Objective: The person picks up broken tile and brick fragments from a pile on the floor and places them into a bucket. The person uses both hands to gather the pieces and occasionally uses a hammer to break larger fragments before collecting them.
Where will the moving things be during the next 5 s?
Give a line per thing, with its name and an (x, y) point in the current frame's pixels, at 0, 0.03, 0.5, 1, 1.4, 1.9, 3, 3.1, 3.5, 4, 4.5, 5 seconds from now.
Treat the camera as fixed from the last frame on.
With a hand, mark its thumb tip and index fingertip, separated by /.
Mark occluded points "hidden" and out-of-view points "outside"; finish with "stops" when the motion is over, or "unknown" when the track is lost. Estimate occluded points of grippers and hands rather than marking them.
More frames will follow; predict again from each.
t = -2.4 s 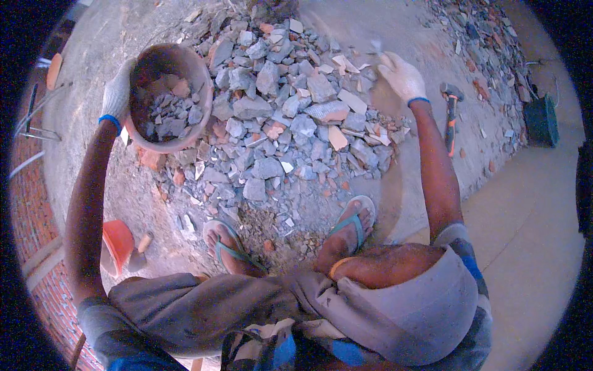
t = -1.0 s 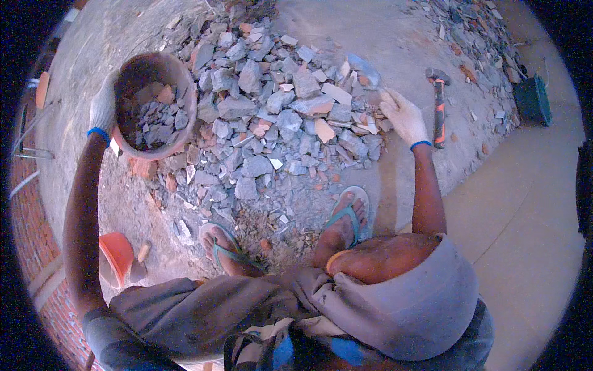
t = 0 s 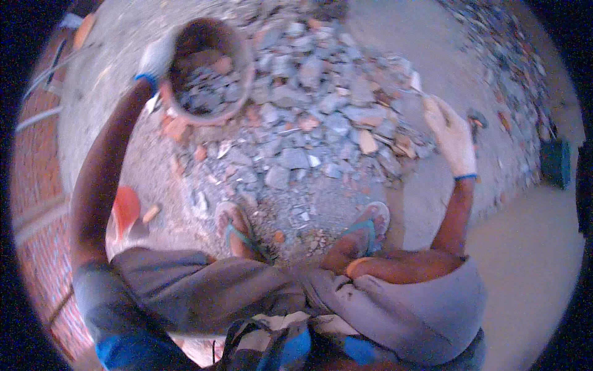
dusty bucket with wire handle: (208, 71) (207, 72) (210, 70) (204, 72) (205, 73) (205, 72) (208, 71) (208, 69) (207, 72) (195, 71) (201, 71) (201, 70)
pointed trowel with wooden handle: (412, 82) (410, 78) (269, 31) (453, 98) (412, 65) (378, 90) (371, 62) (310, 51) (337, 46) (459, 129) (446, 147) (394, 144)
left hand: (177, 37)/(179, 33) (178, 37)/(179, 33) (175, 36)/(178, 32) (171, 31)/(174, 31) (171, 31)/(173, 33) (174, 29)/(177, 34) (178, 34)/(184, 27) (177, 31)/(184, 29) (173, 46)/(173, 37) (163, 34)/(164, 30) (164, 36)/(166, 32) (169, 30)/(171, 28)
right hand: (428, 110)/(432, 100) (427, 108)/(432, 97) (312, 65)/(311, 45) (451, 115)/(461, 111) (427, 87)/(431, 77) (400, 102)/(401, 88) (399, 83)/(394, 73) (348, 75)/(343, 63) (371, 82)/(379, 64) (454, 152)/(461, 150) (452, 194)/(452, 181) (408, 173)/(410, 164)

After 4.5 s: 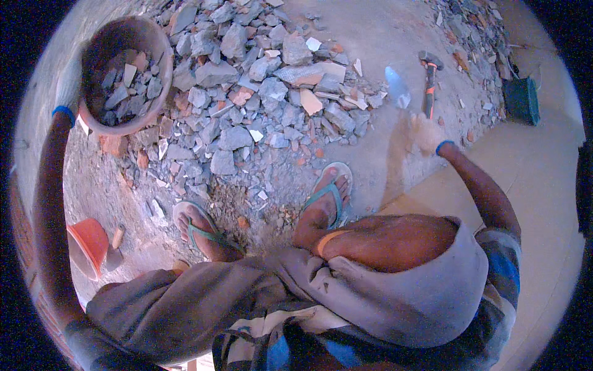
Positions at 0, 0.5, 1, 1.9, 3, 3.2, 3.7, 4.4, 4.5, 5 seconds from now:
pointed trowel with wooden handle: (400, 94) (343, 99) (338, 81) (155, 33) (367, 52) (345, 54) (338, 81) (226, 16) (151, 37) (362, 5)
left hand: (82, 54)/(84, 49) (85, 45)/(89, 43) (86, 43)/(92, 43) (94, 35)/(98, 37) (85, 50)/(87, 43) (88, 47)/(90, 43) (89, 43)/(93, 43) (94, 41)/(94, 37) (90, 41)/(94, 37) (93, 36)/(101, 34)
right hand: (416, 140)/(413, 126) (363, 127)/(363, 116) (346, 103)/(348, 95) (204, 44)/(209, 34) (384, 77)/(389, 67) (363, 77)/(363, 65) (353, 90)/(352, 83) (264, 36)/(264, 27) (211, 45)/(207, 38) (367, 23)/(376, 17)

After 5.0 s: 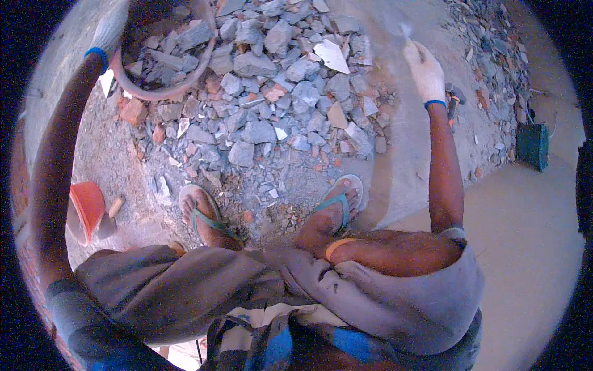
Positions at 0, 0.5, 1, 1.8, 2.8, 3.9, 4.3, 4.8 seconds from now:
pointed trowel with wooden handle: (403, 30) (362, 61) (368, 74) outside (352, 26) (210, 3) (321, 7) (403, 114)
left hand: outside (127, 8)/(129, 3) (132, 1)/outside (136, 6)/outside (131, 4)/(136, 2) outside/(141, 2) (142, 6)/outside outside
right hand: (404, 48)/(413, 43) (373, 77)/(378, 67) (380, 88)/(379, 82) outside (375, 55)/(377, 38) (254, 19)/(256, 14) (353, 50)/(361, 31) (405, 147)/(411, 136)

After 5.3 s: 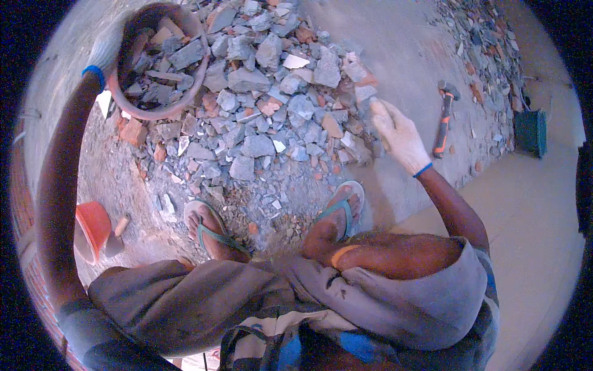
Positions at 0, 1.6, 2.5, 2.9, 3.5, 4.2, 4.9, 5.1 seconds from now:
dusty bucket with wire handle: (158, 61) (160, 62) (161, 61) (161, 59) (135, 86) (126, 86) (132, 80) (136, 82)
pointed trowel with wooden handle: (366, 90) (346, 63) (363, 78) (233, 26) (292, 19) (274, 133) stops
left hand: (122, 29)/(126, 22) (125, 23)/(130, 18) (141, 27)/(139, 20) (136, 8)/(141, 17) (97, 83)/(100, 89) (98, 102)/(113, 98) (127, 116)/(140, 110) (138, 120)/(150, 116)
right hand: (376, 118)/(378, 105) (364, 96)/(369, 84) (392, 104)/(390, 95) (289, 44)/(299, 40) (335, 55)/(338, 42) (283, 28)/(282, 11) (159, 56)/(176, 67) (159, 60)/(172, 63)

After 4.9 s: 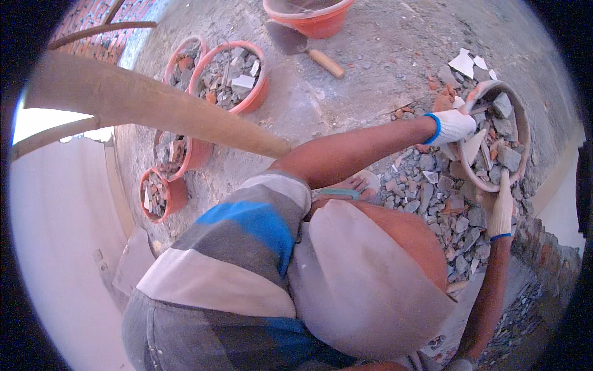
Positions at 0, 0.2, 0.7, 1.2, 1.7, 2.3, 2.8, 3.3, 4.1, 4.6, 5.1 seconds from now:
dusty bucket with wire handle: (494, 135) (492, 139) (421, 136) (384, 105) (377, 109) (374, 108) (378, 108) (378, 108) (379, 109) (392, 102) (390, 104)
orange bucket with dusty interior: (307, 6) (307, 6) (307, 6) (307, 6) outside outside (409, 5) (409, 5) (411, 5) (410, 3) outside
bright orange bucket: (317, 23) (317, 23) (317, 23) (317, 23) (329, 15) (409, 20) (410, 32) (410, 32) (410, 32) (415, 31) (425, 21)
broad trowel with wooden handle: (302, 47) (302, 47) (302, 47) (302, 47) (302, 47) (302, 47) (295, 44) (302, 20) outside stops
left hand: (471, 128)/(467, 134) (463, 137)/(458, 141) (384, 152)/(388, 159) (346, 95)/(356, 100) (309, 1)/(322, 13) (396, 14)/(389, 12) (317, 33)/(288, 40) (321, 18)/(304, 22) (379, 4)/(374, 14) (413, 28)/(397, 29) (442, 59)/(424, 64)
right hand: (504, 169)/(488, 171) (503, 172)/(492, 169) (457, 171)/(449, 187) (426, 128)/(417, 139) (423, 134)/(417, 142) (421, 134)/(414, 144) (423, 133)/(416, 144) (423, 133)/(417, 143) (424, 133)/(419, 143) (426, 134)/(426, 145) (445, 171)/(440, 175)

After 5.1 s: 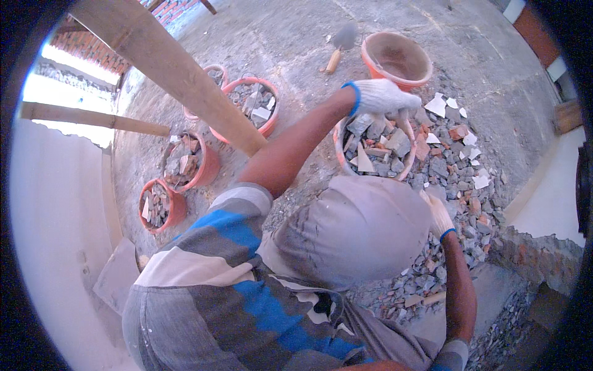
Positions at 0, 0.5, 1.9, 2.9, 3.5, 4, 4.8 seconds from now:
dusty bucket with wire handle: (375, 141) (353, 97) hidden (331, 85) stops
pointed trowel with wooden handle: (435, 298) (435, 298) (435, 298) (458, 283) (408, 345) (413, 310) (410, 307)
orange bucket with dusty interior: (397, 58) (397, 58) (382, 48) (440, 46) (451, 147) (410, 192) (439, 173)
bright orange bucket: (389, 79) (389, 79) (391, 79) (431, 127) stops
left hand: (414, 103)/(402, 107) (321, 8)/(336, 20) (354, 44)/(353, 46) (470, 21)/(460, 8) (502, 163)/(497, 157) (467, 193)/(461, 179) (484, 171)/(490, 168)
right hand: (421, 193)/(417, 199) (429, 209)/(427, 213) (420, 256)/(421, 251) (440, 284)/(443, 284) (394, 348)/(398, 352) (396, 319)/(408, 318) (401, 311)/(401, 312)

